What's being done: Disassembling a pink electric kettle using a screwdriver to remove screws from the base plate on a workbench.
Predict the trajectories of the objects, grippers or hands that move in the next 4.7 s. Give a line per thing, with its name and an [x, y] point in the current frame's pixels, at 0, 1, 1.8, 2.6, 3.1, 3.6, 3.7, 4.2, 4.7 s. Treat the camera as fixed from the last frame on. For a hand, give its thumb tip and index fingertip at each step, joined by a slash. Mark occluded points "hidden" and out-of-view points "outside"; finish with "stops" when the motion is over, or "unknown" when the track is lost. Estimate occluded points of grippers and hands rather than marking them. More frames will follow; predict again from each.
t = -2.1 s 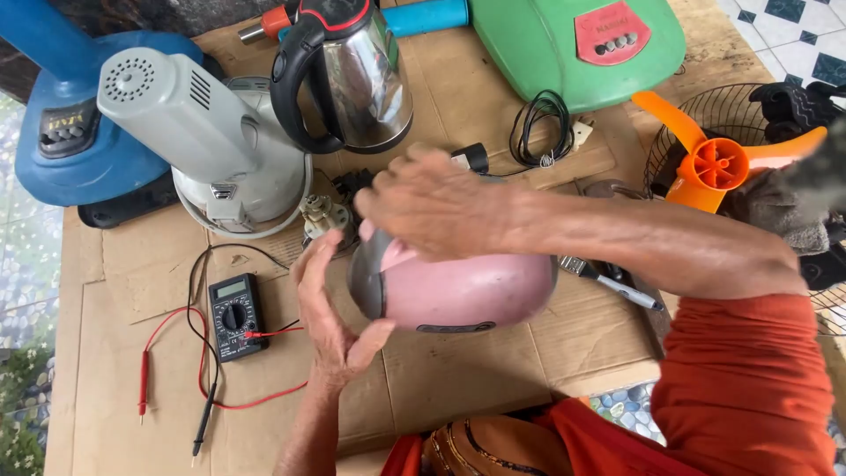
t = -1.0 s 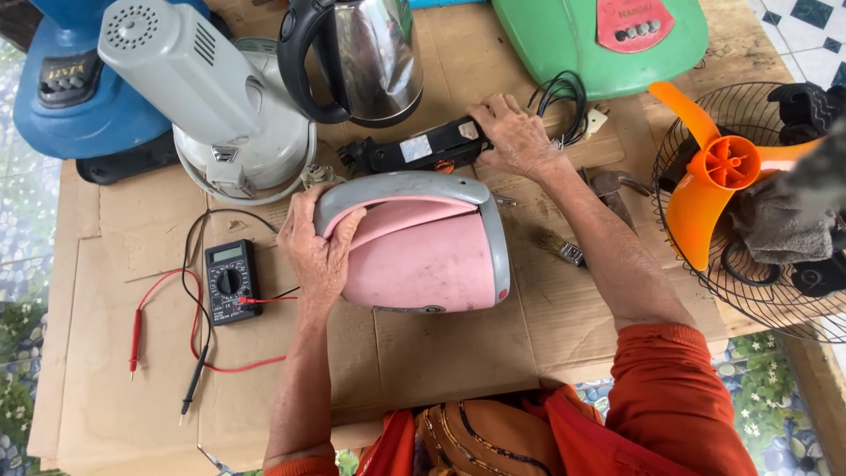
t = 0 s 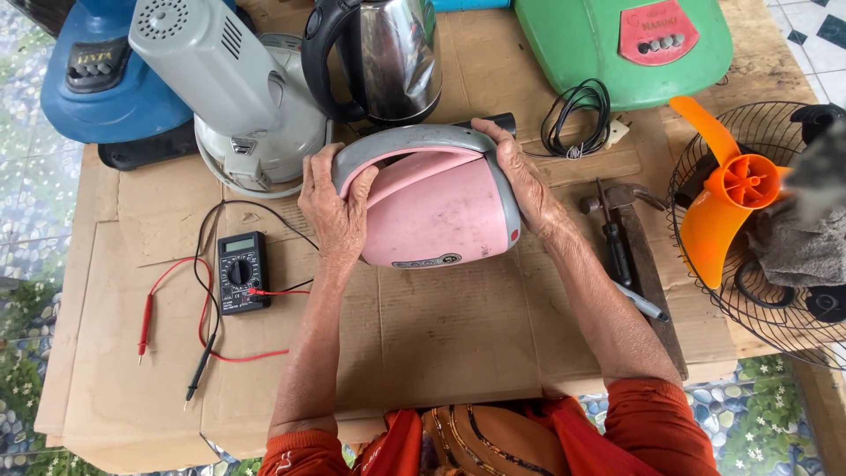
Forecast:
pink electric kettle with grey handle: [426, 201] [422, 198] [428, 208] [430, 215] [433, 210] [425, 217] [424, 216] [420, 218] [424, 209]
left hand: [373, 166]/[341, 146] [424, 145]/[399, 116] [439, 171]/[415, 124] [436, 182]/[422, 135] [431, 176]/[420, 129] [419, 185]/[414, 126] [367, 185]/[364, 131] [369, 224]/[341, 191] [403, 205]/[366, 164]
right hand: [506, 143]/[473, 122] [470, 191]/[475, 131] [475, 194]/[482, 121] [444, 177]/[454, 145] [527, 123]/[477, 125] [436, 172]/[430, 141] [434, 174]/[429, 140] [440, 174]/[433, 142] [489, 156]/[474, 127]

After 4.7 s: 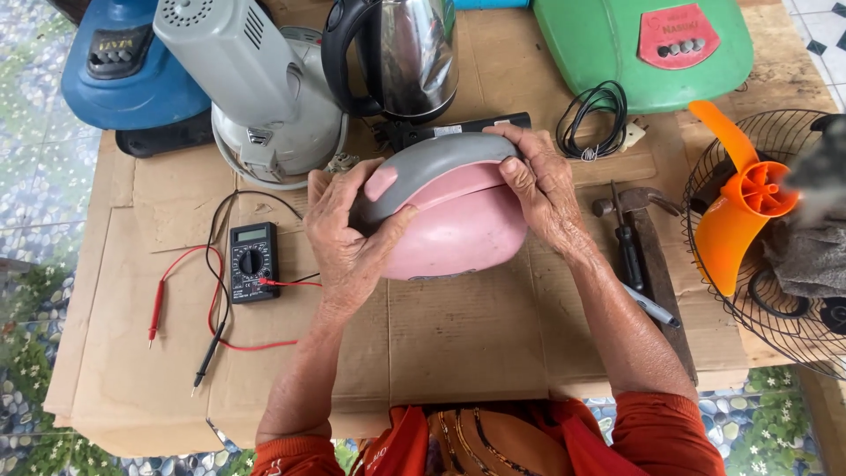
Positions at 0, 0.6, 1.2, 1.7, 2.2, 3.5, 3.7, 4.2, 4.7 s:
pink electric kettle with grey handle: [440, 208] [424, 202] [412, 229] [404, 240] [449, 224] [439, 162] stops
left hand: [420, 203]/[385, 160] [385, 198]/[351, 151] [353, 212]/[334, 171] [347, 220]/[336, 194] [441, 198]/[435, 154] [480, 121]/[455, 70] [478, 141]/[459, 80] [495, 156]/[463, 89] [480, 155]/[452, 97]
right hand: [507, 157]/[493, 128] [532, 147]/[503, 124] [506, 188]/[487, 174] [476, 235]/[462, 213] [516, 261]/[502, 221] [471, 250]/[476, 188] [469, 251]/[480, 192] [444, 260]/[477, 191] [454, 266]/[479, 194]

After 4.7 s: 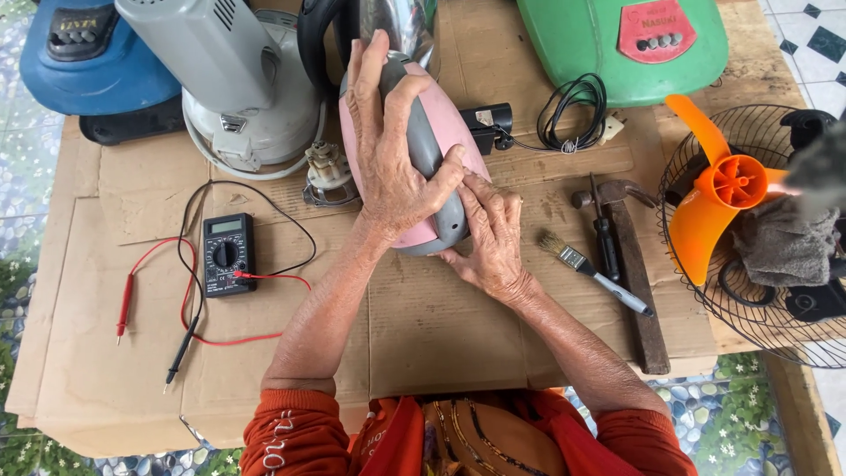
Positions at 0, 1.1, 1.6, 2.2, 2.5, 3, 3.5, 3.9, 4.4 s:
clear-handled tester screwdriver: hidden [504, 195] [504, 195] [504, 195] [522, 194] [565, 224] [538, 234] [519, 256] [510, 234]
left hand: [459, 142]/[430, 82] [435, 164]/[417, 108] [449, 166]/[428, 105] [448, 153]/[420, 93] [441, 151]/[417, 94] [469, 161]/[446, 99] [472, 162]/[450, 100] [470, 153]/[449, 94] [466, 142]/[441, 83]
right hand: [434, 256]/[459, 183] [433, 265]/[449, 199] [490, 241]/[516, 184] [512, 209]/[520, 187] [522, 191]/[531, 198] [600, 218]/[603, 196] [563, 243]/[567, 218] [517, 279]/[553, 263] [505, 244]/[495, 221]

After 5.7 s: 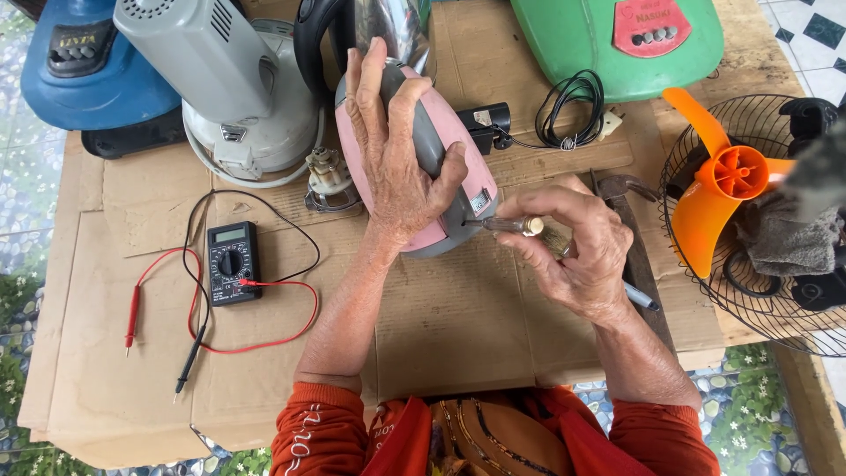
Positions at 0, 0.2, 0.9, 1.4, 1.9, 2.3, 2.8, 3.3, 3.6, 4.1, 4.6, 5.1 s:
clear-handled tester screwdriver: [504, 225] [504, 226] [499, 228] [501, 239] [502, 231] [496, 213] [478, 187] [478, 192] [479, 200] [476, 229] [463, 226] [450, 222]
left hand: [459, 140]/[430, 81] [461, 141]/[431, 83] [459, 141]/[430, 85] [457, 146]/[428, 87] [461, 145]/[430, 86] [446, 141]/[408, 78] [432, 125]/[388, 76] [433, 129]/[389, 77] [432, 133]/[393, 79] [435, 136]/[400, 81] [435, 139]/[400, 80] [419, 143]/[386, 85]
right hand: [496, 235]/[522, 204] [508, 231]/[513, 212] [521, 242]/[496, 219] [509, 252]/[487, 232] [522, 239]/[488, 218] [488, 222]/[486, 194] [476, 197]/[494, 153] [475, 196]/[490, 160] [462, 206]/[489, 180] [464, 234]/[454, 220] [455, 263]/[440, 213] [443, 242]/[428, 220]

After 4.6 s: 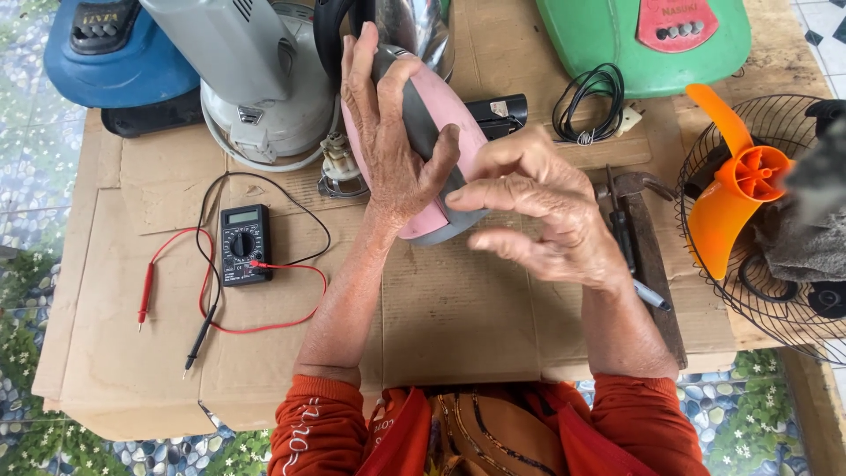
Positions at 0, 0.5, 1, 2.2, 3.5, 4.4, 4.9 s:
clear-handled tester screwdriver: [477, 211] [463, 206] [482, 217] [491, 218] [464, 243] [414, 228] [481, 248]
left hand: [452, 124]/[418, 63] [435, 128]/[404, 68] [443, 132]/[412, 70] [443, 135]/[415, 75] [421, 137]/[400, 70] [419, 127]/[395, 67] [399, 131]/[375, 68]
right hand: [467, 248]/[454, 197] [456, 226]/[442, 203] [511, 213]/[466, 220] [509, 224]/[484, 205] [471, 249]/[447, 251] [411, 212]/[392, 219] [492, 283]/[511, 283]

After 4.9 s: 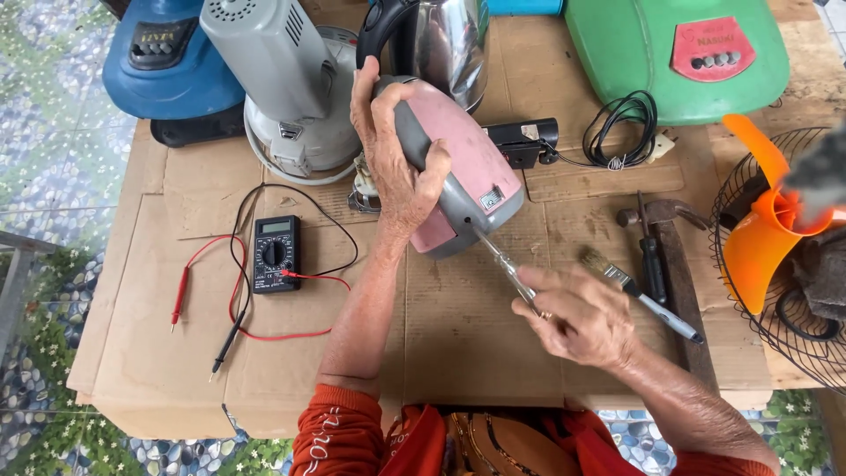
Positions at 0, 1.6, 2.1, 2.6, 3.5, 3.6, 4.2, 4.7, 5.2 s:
pink electric kettle with grey handle: [447, 167] [450, 165] [455, 165] [450, 168] [462, 189] [474, 202] [486, 240] [423, 217] [423, 248]
clear-handled tester screwdriver: [509, 268] [536, 192] [535, 207] [535, 221] [570, 247] [569, 258] [552, 283] [549, 225] hidden
left hand: [436, 151]/[417, 92] [463, 146]/[438, 87] [470, 152]/[449, 90] [462, 147]/[434, 92] [510, 257]/[433, 208] [520, 291]/[478, 252] [518, 362]/[502, 330] [406, 224]/[407, 234] [367, 234]/[357, 234]
right hand: [519, 304]/[538, 306] [554, 183]/[529, 188] [580, 246]/[523, 232] [562, 229]/[557, 212] [626, 229]/[616, 229] [609, 239]/[596, 234] [556, 270]/[546, 266] [598, 179]/[585, 178] [538, 254]/[537, 231]

